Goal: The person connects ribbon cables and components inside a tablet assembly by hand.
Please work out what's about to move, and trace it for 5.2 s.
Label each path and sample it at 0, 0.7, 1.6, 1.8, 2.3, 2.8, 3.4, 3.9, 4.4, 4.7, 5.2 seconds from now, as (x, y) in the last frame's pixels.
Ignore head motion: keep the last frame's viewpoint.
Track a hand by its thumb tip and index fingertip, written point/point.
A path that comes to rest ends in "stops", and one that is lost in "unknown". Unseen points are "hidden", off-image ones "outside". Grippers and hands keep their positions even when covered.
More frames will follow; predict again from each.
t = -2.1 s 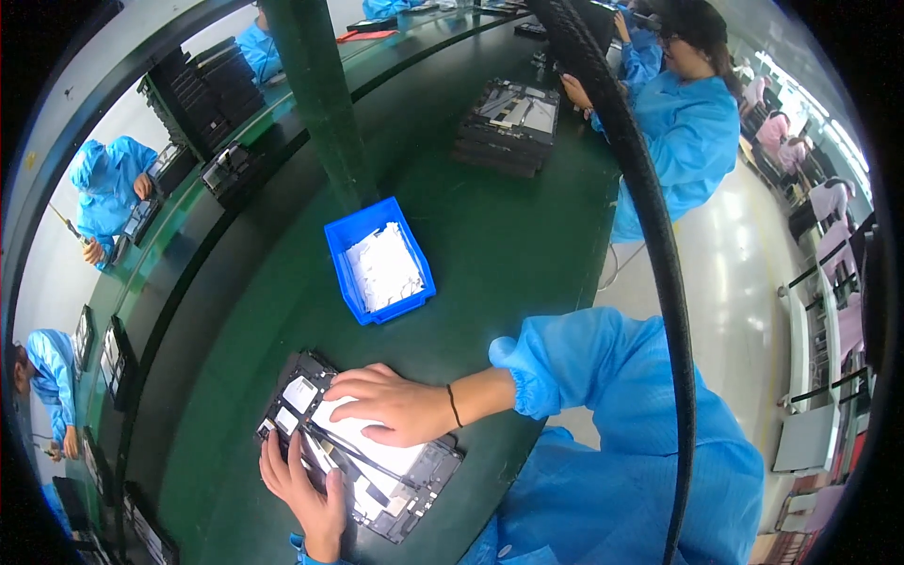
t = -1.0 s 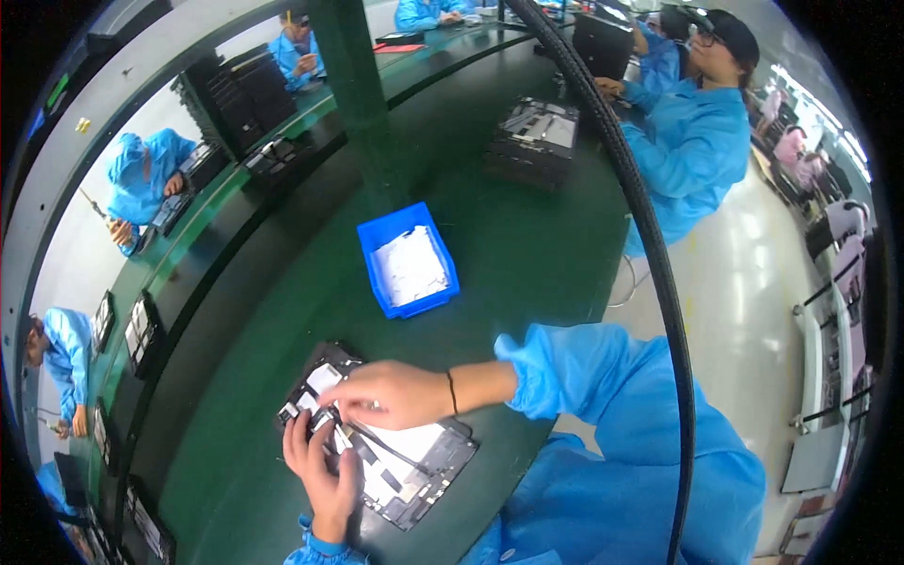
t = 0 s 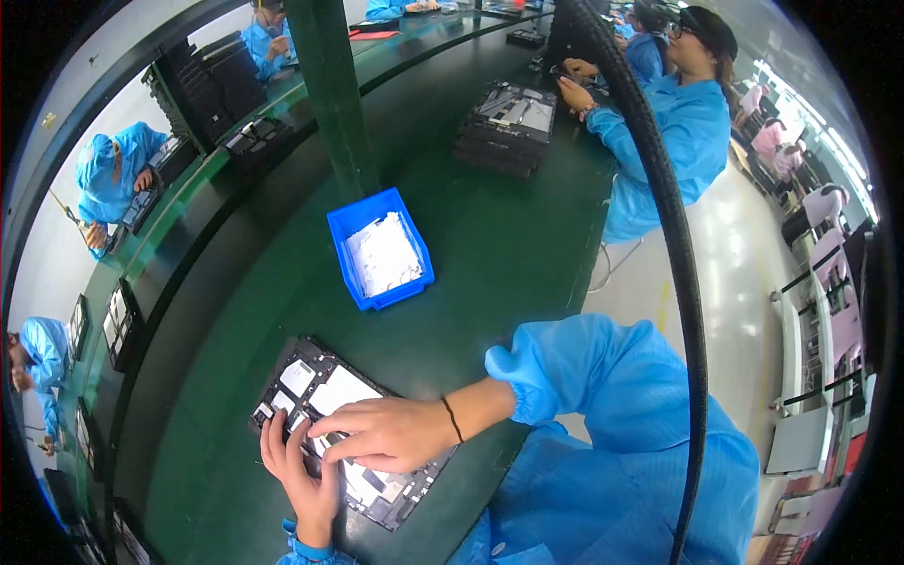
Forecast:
wide black and gold ribbon cable: (345, 452) (345, 452) (345, 452) (345, 452) (345, 452) (345, 460) (380, 515) (394, 541) (346, 459) (329, 471) (345, 464)
left hand: (330, 451)/(307, 426) (328, 456)/(317, 436) (383, 472)/(360, 448) (364, 455)/(350, 436) (324, 435)/(318, 431) (351, 448)/(333, 439) (379, 506)/(387, 501) (377, 506)/(370, 503) (352, 449)/(334, 446) (354, 454)/(338, 455) (355, 459)/(315, 433)
right hand: (366, 461)/(334, 460) (383, 502)/(341, 498) (390, 476)/(349, 482) (377, 457)/(337, 455) (360, 415)/(323, 392) (371, 467)/(334, 434) (389, 475)/(364, 468) (365, 432)/(345, 431) (397, 321)/(380, 311) (423, 464)/(398, 474) (404, 470)/(360, 464)

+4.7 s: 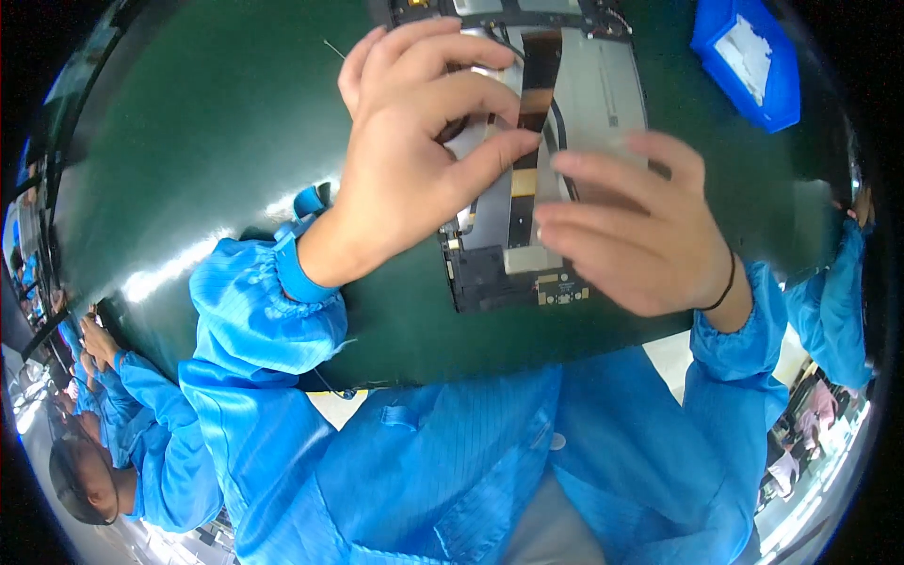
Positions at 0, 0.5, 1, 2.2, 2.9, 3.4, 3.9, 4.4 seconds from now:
narrow black ribbon cable: (561, 138) hidden hidden (553, 196) (571, 292) (582, 230) (588, 162) (582, 169)
left hand: (537, 151)/(524, 130) (495, 152)/(490, 70) (482, 144)/(469, 64) (544, 198)/(534, 169) (547, 279)/(568, 269) (567, 208)/(563, 204) (569, 180)/(558, 155) (564, 182)/(545, 158)
right hand: (590, 249)/(561, 235) (552, 229)/(513, 167) (557, 198)/(535, 131) (636, 215)/(634, 159) (582, 257)/(575, 240) (757, 73)/(766, 60) (602, 269)/(599, 252) (597, 262)/(592, 248)

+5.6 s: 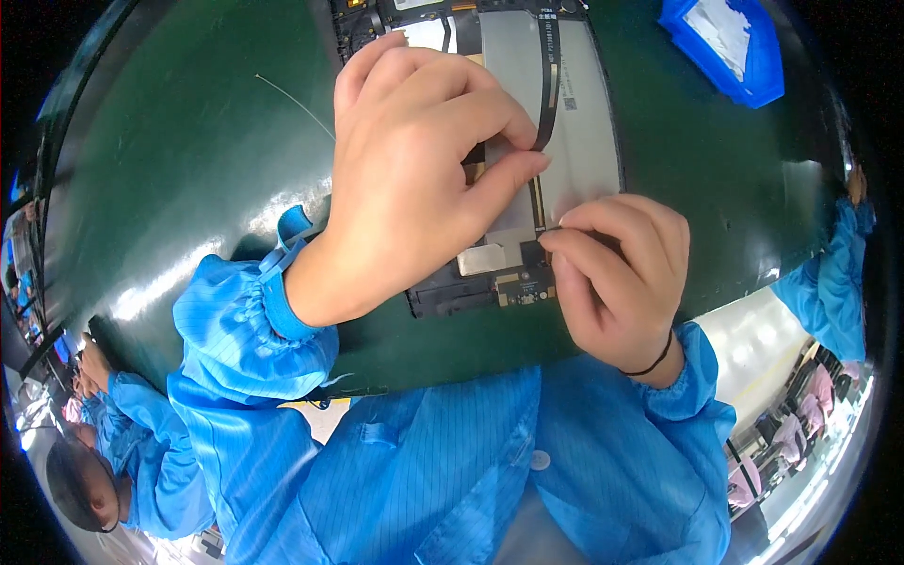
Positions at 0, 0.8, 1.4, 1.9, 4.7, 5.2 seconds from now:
narrow black ribbon cable: (540, 145) (522, 118) (500, 82) (500, 82) hidden hidden
left hand: (523, 162)/(502, 143) (509, 149)/(491, 12) (481, 158)/(455, 41) (388, 271)/(343, 192) unknown
right hand: (566, 258)/(558, 238) (542, 303)/(545, 269) (520, 245)/(526, 152) (535, 163)/(569, 84) (516, 152)/(492, 124) (546, 140)/(518, 111)

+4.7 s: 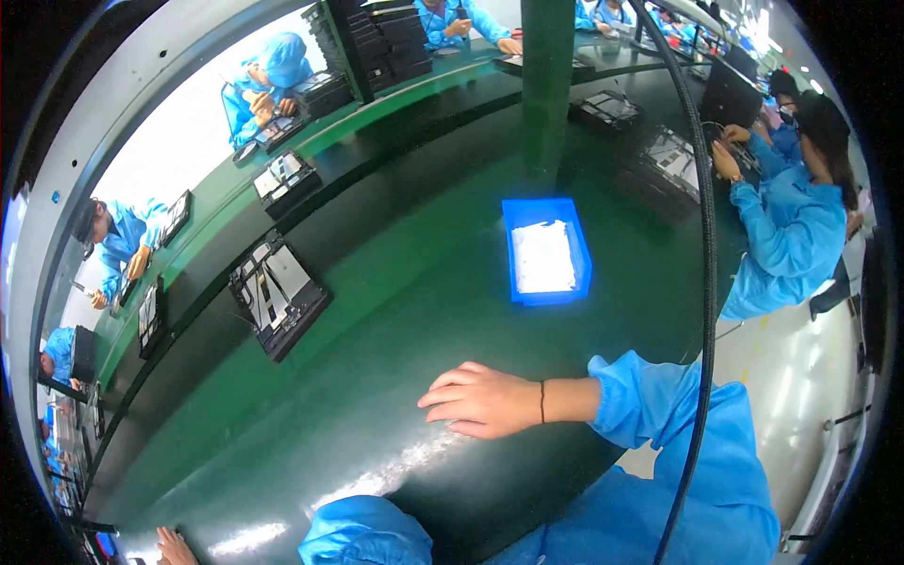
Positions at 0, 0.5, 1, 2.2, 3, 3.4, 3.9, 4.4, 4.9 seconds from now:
right hand: (455, 431)/(436, 422) (470, 417)/(448, 409) (492, 393)/(470, 387) (523, 357)/(503, 354) (530, 348)/(510, 343) (533, 343)/(511, 340) (540, 342)/(517, 337) (536, 341)/(519, 336) (531, 339)/(512, 333)

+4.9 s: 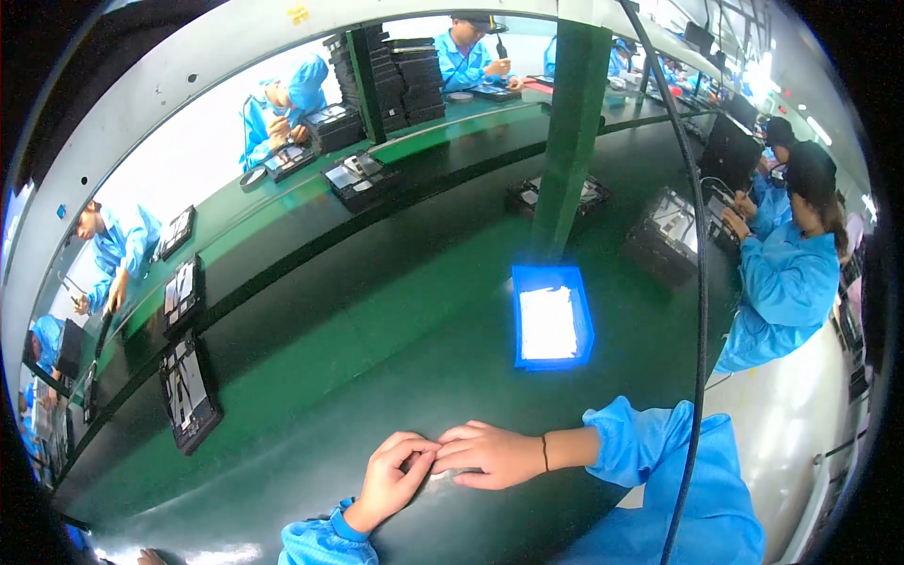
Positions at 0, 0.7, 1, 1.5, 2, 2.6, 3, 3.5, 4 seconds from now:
open black tablet assembly: (558, 196) (558, 196) (558, 196) (558, 196) (558, 196) (558, 196) (558, 196) (558, 196) (504, 195)
left hand: (432, 453)/(435, 446) (439, 451)/(442, 444) (444, 446)/(448, 439) (462, 424)/(467, 416) (469, 408)/(473, 400) (496, 377)/(499, 368) (486, 380)/(488, 373) (506, 292)/(501, 293) (449, 226)/(438, 243)
right hand: (458, 482)/(437, 471) (465, 476)/(443, 463) (480, 377)/(458, 351) (412, 102)/(403, 83) (409, 187)/(396, 184) (517, 257)/(502, 252) (540, 400)/(523, 396) (545, 415)/(525, 407) (533, 428)/(509, 416)

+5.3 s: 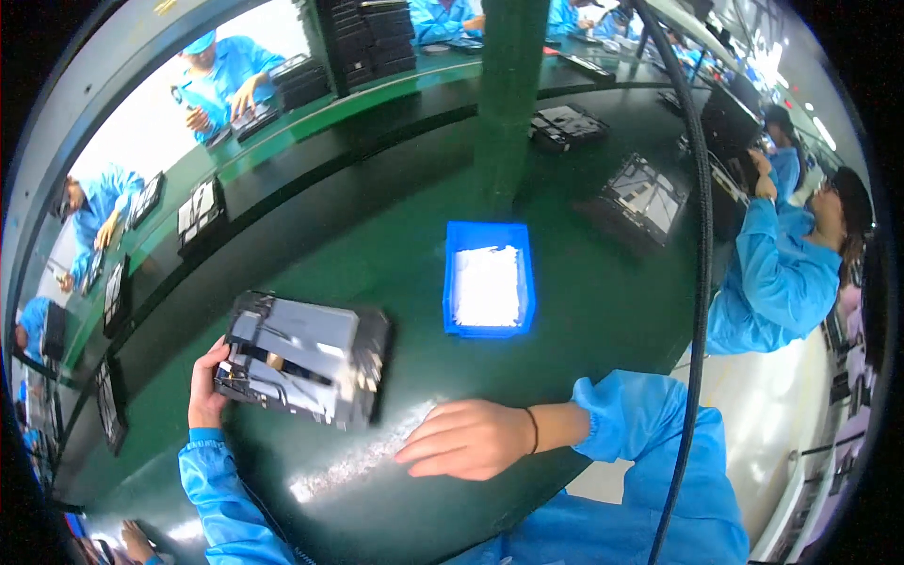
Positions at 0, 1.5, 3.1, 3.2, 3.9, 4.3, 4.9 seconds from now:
open black tablet assembly: (302, 359) (355, 421) stops
wide black and gold ribbon cable: (282, 364) (408, 525) (355, 523) (356, 525) (394, 419) (394, 431) (387, 434)
left hand: (225, 347)/(237, 327) (353, 487)/(351, 488) (349, 504)/(352, 503) (346, 502)/(348, 504) (354, 417)/(344, 409) (358, 429)/(347, 423) (362, 430)/(349, 419)
right hand: (441, 468)/(422, 472) (393, 424)/(369, 422) (345, 471)/(348, 451) (349, 460)/(351, 440) (461, 332)/(450, 312) (430, 506)/(426, 486) (396, 494)/(393, 458)

